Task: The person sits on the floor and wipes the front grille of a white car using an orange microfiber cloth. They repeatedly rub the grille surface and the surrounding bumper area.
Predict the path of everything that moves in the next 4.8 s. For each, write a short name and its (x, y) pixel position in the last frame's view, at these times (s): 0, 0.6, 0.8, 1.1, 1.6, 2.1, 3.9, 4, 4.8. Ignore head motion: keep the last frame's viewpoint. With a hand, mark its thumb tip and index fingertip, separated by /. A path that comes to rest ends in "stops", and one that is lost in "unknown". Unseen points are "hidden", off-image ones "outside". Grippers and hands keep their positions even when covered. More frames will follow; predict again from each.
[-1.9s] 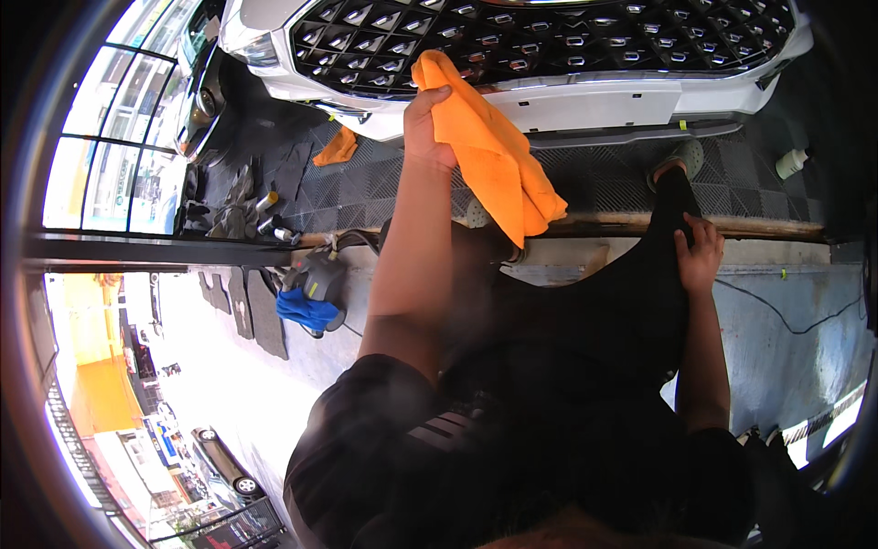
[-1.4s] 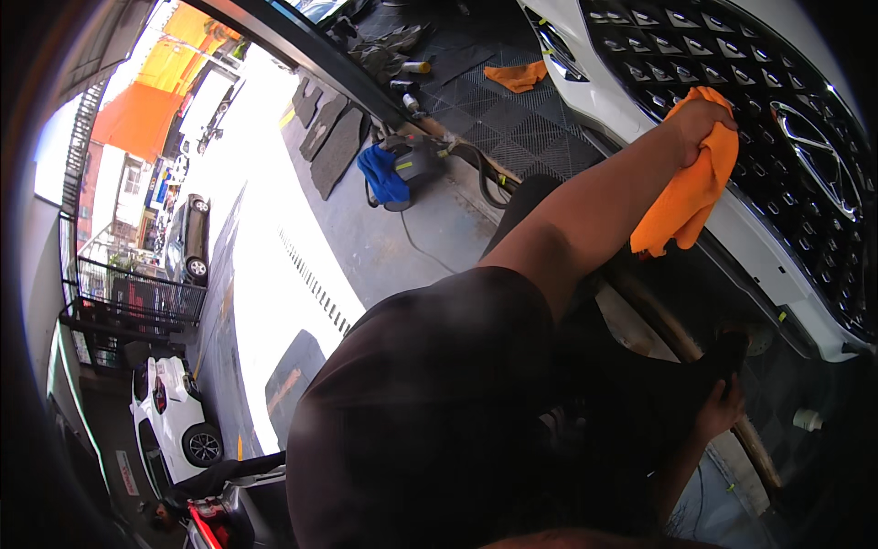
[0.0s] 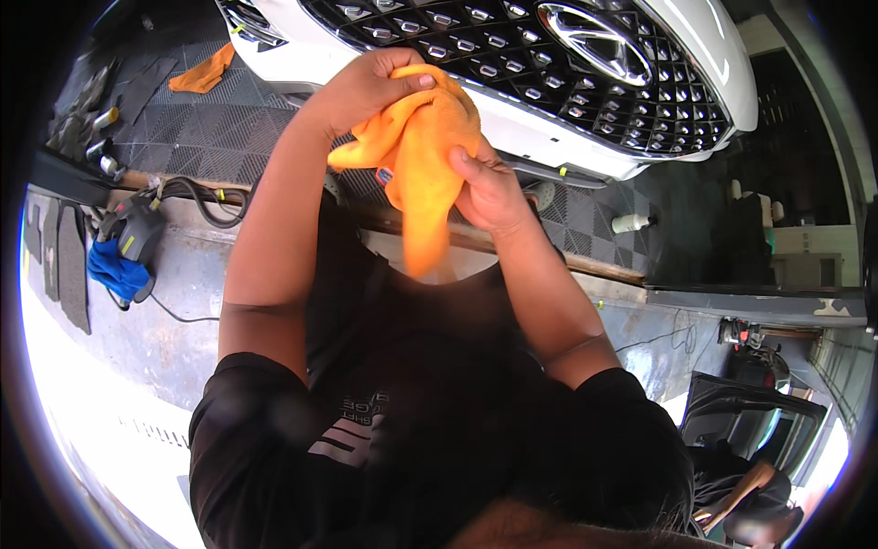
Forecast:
orange microfiber cloth: (423, 148) (406, 75) (410, 79) (386, 85) (386, 85) (399, 68) (399, 92) (396, 89) (459, 86)
small orange polish bottle: (384, 174) (362, 158) (361, 160) (361, 162) (360, 165) (367, 155) hidden hidden (381, 155)
left hand: (432, 81)/(432, 86) (392, 88)/(408, 85) (391, 83)/(407, 73) (383, 75)/(406, 64) (380, 83)/(396, 70) (394, 103)/(396, 77) (394, 153)/(399, 133) (390, 146)/(396, 124) (378, 150)/(397, 118)
right hand: (452, 151)/(430, 123) (429, 33)/(421, 18) (417, 43)/(413, 29) (395, 43)/(393, 34) (404, 41)/(395, 35) (420, 27)/(408, 20) (398, 63)/(426, 45) (396, 61)/(424, 43) (463, 87)/(480, 63)

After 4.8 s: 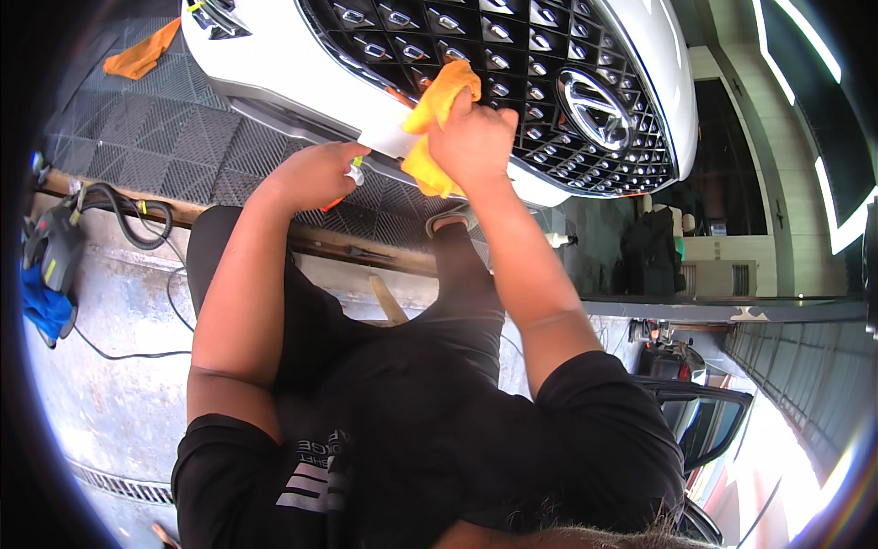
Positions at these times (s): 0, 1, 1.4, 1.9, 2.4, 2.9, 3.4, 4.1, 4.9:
orange microfiber cloth: (436, 121) (430, 139) (420, 132) (405, 123) (393, 184) (378, 128) (378, 143) (372, 121) (288, 91)
small orange polish bottle: (343, 188) hidden hidden hidden (336, 188) (320, 193) hidden hidden hidden
left hand: (341, 183)/(363, 147) (364, 187)/(385, 152) (359, 193)/(383, 159) (354, 194)/(371, 169) (342, 166)/(353, 149) (359, 138)/(356, 119) (356, 139)/(352, 111) (359, 161)/(359, 132) (350, 147)/(336, 88)
right hand: (441, 123)/(464, 99) (435, 121)/(451, 99) (429, 113)/(445, 97) (401, 105)/(440, 83) (398, 170)/(404, 132) (402, 81)/(385, 79) (398, 98)/(377, 87) (394, 77)/(376, 65) (286, 44)/(300, 14)

